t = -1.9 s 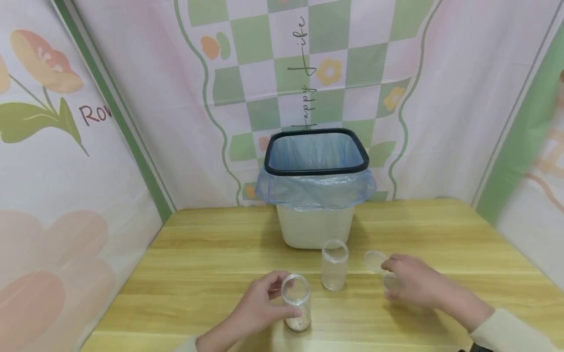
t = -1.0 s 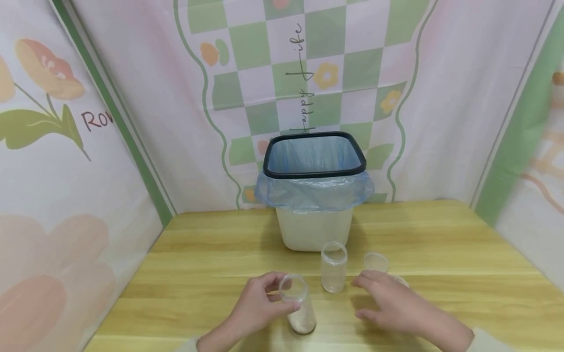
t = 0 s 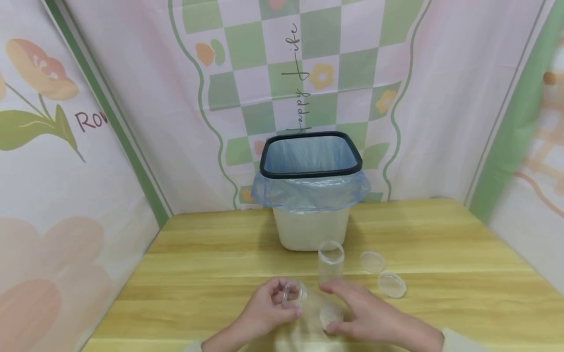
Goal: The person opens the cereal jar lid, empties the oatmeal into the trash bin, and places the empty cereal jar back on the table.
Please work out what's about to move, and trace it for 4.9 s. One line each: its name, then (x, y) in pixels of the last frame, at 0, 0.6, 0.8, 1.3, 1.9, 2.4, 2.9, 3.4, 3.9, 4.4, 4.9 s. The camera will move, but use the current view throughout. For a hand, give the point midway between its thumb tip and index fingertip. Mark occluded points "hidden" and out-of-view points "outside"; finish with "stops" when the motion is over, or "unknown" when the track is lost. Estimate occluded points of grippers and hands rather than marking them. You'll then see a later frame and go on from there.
clear plastic cereal jar: (313, 306) (315, 307) (314, 306) (319, 305) (325, 301) (333, 294) (339, 284) (352, 261) (368, 215) (376, 161) (366, 121)
left hand: (309, 299) (313, 304) (313, 304) (308, 285) (281, 213) (286, 172) (292, 164) stops
right hand: (334, 306) (331, 310) (331, 310) (334, 308) (340, 306) (346, 302) (352, 293) (365, 270) (378, 226) (389, 173) (380, 135)

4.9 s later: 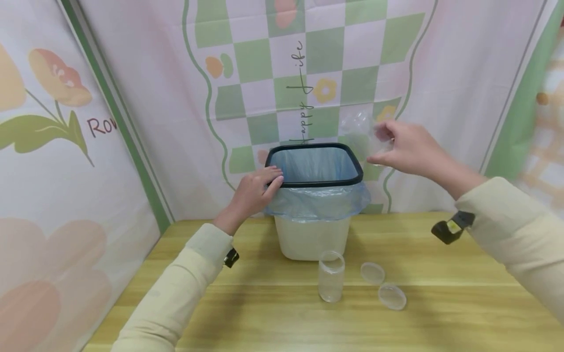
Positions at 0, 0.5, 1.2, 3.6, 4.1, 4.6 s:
clear plastic cereal jar: (368, 133) (344, 133) (339, 140) (331, 148) (326, 149) (324, 143)
right hand: (381, 146) (367, 137) (363, 132) (332, 150) (328, 154) (327, 150)

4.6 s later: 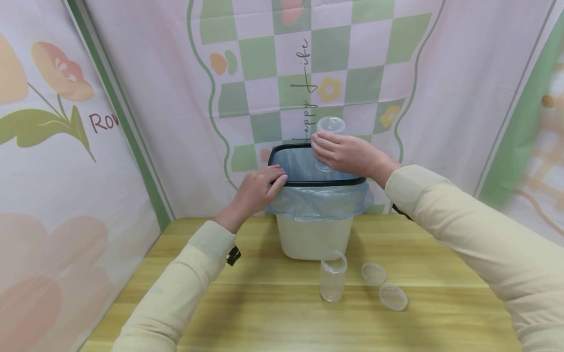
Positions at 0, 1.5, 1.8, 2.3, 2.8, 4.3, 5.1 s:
clear plastic cereal jar: (329, 143) (328, 146) (329, 144) (329, 148) (332, 146) (353, 132) (383, 144)
right hand: (332, 149) (334, 147) (335, 145) (334, 152) (338, 147) (379, 136) (395, 156)

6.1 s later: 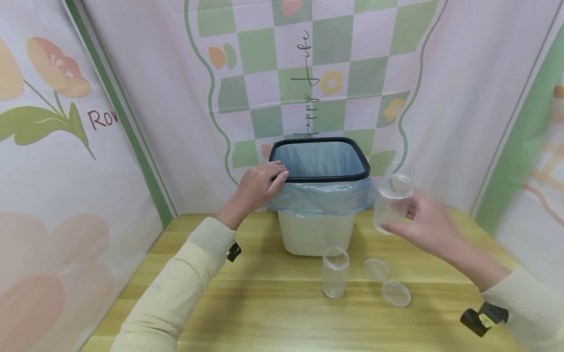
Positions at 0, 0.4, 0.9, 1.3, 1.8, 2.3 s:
clear plastic cereal jar: (392, 203) (386, 232) (375, 269) (370, 283) (368, 288) hidden
right hand: (396, 209) (391, 234) (381, 273) (376, 287) (375, 295) unknown

